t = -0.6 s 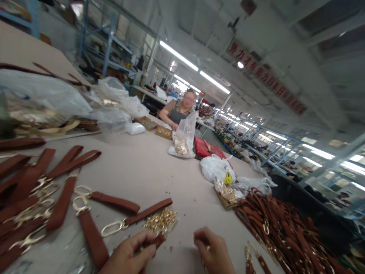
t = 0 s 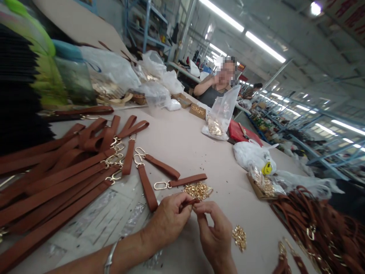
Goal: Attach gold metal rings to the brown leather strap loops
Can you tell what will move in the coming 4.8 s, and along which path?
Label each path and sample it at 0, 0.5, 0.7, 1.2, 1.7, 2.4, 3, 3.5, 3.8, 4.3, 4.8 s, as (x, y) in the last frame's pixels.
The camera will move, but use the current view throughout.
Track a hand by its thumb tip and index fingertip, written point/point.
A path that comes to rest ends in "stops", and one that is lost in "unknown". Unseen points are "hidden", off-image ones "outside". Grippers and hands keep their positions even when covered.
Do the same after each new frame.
brown leather strap loop with gold clasp: (191, 202) (196, 208) (202, 213) outside outside stops
brown leather strap loop with gold clasp: (187, 180) (187, 180) (187, 180) (193, 179) (197, 163) (186, 184) (185, 238) (179, 240) (173, 247) (169, 249) (167, 241)
left hand: (190, 207)/(195, 210) (191, 212)/(199, 213) (196, 218)/(201, 220) (180, 185)/(180, 182) (186, 176)/(184, 175) (193, 189)/(202, 195) (199, 219)/(195, 194) (194, 217)/(205, 205) (192, 216)/(206, 208) (195, 220)/(202, 215) (197, 210)/(199, 208)
right hand: (202, 212)/(197, 215) (201, 211)/(209, 210) (205, 214)/(212, 207) (287, 251)/(285, 244) (213, 222)/(203, 214) (216, 216)/(218, 211) (204, 217)/(206, 213) (200, 215)/(201, 210) (199, 218)/(198, 213) (198, 218)/(205, 216) (241, 233)/(238, 222)

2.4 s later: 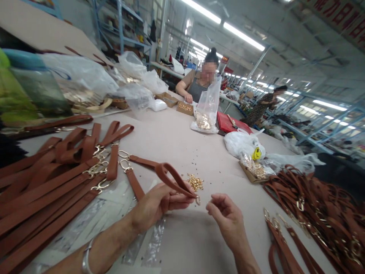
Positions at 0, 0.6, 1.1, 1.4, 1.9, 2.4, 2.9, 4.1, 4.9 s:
brown leather strap loop with gold clasp: (173, 180) (178, 230) (172, 234) (167, 242) (161, 245) (159, 236) (162, 236) (164, 243) (229, 248)
left hand: (180, 183)/(190, 188) (189, 210)/(185, 188) (185, 209)/(195, 197) (184, 209)/(197, 199) (188, 212)/(195, 206) (188, 202)/(192, 201) (190, 216)/(192, 210) (183, 209)/(190, 209) (158, 181)/(152, 175)
right hand: (208, 205)/(210, 200) (195, 208)/(196, 204) (192, 207)/(191, 202) (190, 209)/(188, 205) (190, 210)/(196, 206) (235, 217)/(231, 207) (233, 216)/(227, 213) (193, 213)/(187, 217) (243, 222)/(245, 214)

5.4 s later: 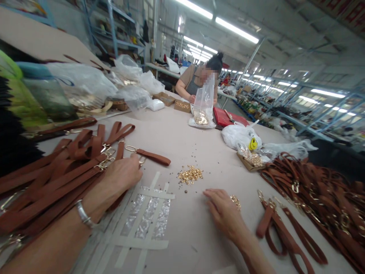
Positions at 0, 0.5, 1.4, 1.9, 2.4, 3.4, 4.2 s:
brown leather strap loop with gold clasp: (119, 196) (136, 202) (191, 188) (169, 210) (172, 201) (179, 185) (183, 186)
left hand: (135, 170)/(135, 164) (162, 176)/(168, 174) (193, 190)/(201, 187) (190, 184)/(191, 193) unknown
right hand: (213, 201)/(205, 193) (195, 188)/(193, 186) (194, 190)/(199, 190) (216, 190)/(217, 185) (227, 204)/(218, 201) (192, 191)/(186, 189) (192, 192)/(189, 192)

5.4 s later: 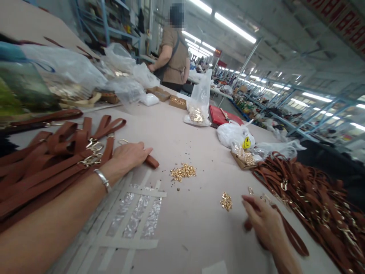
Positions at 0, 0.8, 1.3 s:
brown leather strap loop with gold clasp: (251, 221) (249, 213) (249, 213)
brown leather strap loop with gold clasp: hidden (151, 186) (173, 180)
right hand: (245, 202)/(242, 198) (185, 183)/(182, 182) (181, 183)/(181, 183)

